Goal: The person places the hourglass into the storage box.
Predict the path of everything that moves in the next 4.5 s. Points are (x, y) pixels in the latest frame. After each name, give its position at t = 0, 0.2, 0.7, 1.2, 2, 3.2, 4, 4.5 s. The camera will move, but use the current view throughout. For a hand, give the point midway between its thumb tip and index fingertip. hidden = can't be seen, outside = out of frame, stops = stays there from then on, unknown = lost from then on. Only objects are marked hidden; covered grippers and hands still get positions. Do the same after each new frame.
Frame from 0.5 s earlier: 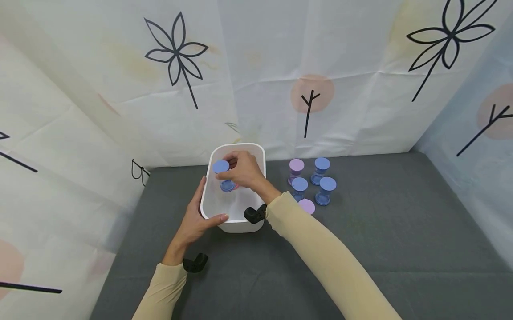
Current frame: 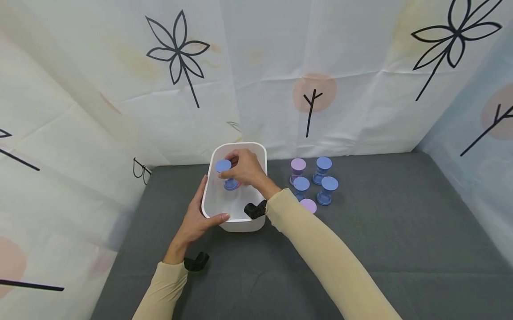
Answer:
blue hourglass: (227, 175) (227, 177) (224, 179) (224, 181) (226, 187) stops
right hand: (220, 168) (220, 170) (217, 175) (215, 178) (221, 181) (223, 183) (239, 171) (269, 171)

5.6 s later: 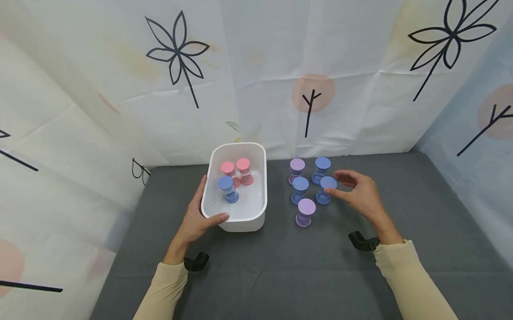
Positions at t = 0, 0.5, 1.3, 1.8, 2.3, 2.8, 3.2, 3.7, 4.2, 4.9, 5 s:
blue hourglass: (325, 190) (327, 190) (331, 183) (328, 166) (302, 156) (267, 151) (247, 158) (242, 168) (242, 176) (240, 180) (239, 180)
right hand: (331, 182) (329, 186) (331, 178) (329, 161) (302, 147) (264, 143) (243, 151) (236, 160) (235, 172) stops

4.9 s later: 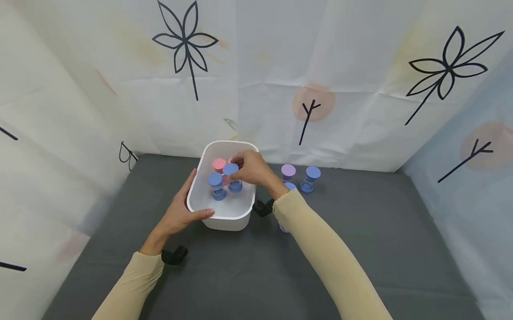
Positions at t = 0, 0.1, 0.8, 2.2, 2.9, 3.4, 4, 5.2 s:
right hand: (228, 172) (228, 172) (230, 174) (230, 179) (235, 178) (240, 166) (292, 163) (313, 172)

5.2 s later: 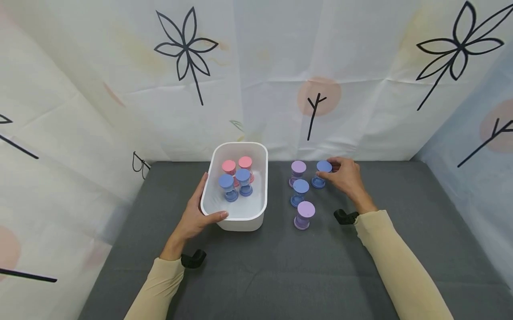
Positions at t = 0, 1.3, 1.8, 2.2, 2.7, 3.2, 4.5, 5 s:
blue hourglass: (321, 174) (297, 153) (255, 163) (232, 182) (225, 195) (225, 200) stops
right hand: (323, 167) (298, 146) (253, 155) (227, 175) (218, 190) (218, 197) (219, 202) (224, 199)

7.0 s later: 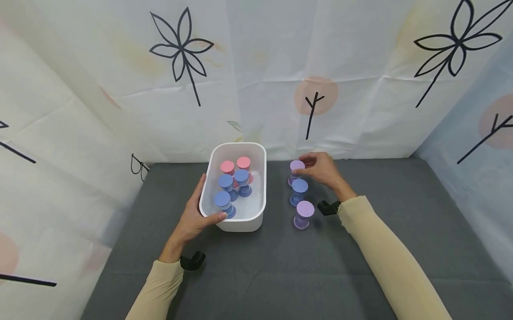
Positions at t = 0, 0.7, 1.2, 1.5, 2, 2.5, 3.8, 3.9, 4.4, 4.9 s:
purple hourglass: (296, 172) (301, 169) (303, 156) (294, 150) (264, 161) (239, 186) (237, 195) stops
right hand: (296, 166) (301, 163) (304, 149) (296, 144) (263, 155) (233, 180) (233, 193) stops

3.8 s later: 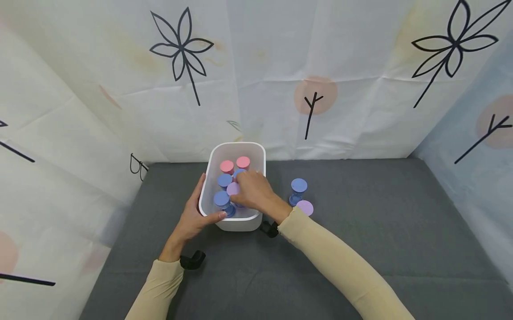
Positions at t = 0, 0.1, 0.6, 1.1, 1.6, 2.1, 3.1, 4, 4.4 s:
blue hourglass: (297, 191) (297, 191) (297, 191) (297, 191) (297, 191) (297, 191) (297, 192) (284, 175) (273, 169)
right hand: (232, 193) (233, 192) (233, 193) (235, 193) (238, 191) (269, 172) (297, 188) (284, 174) (271, 170)

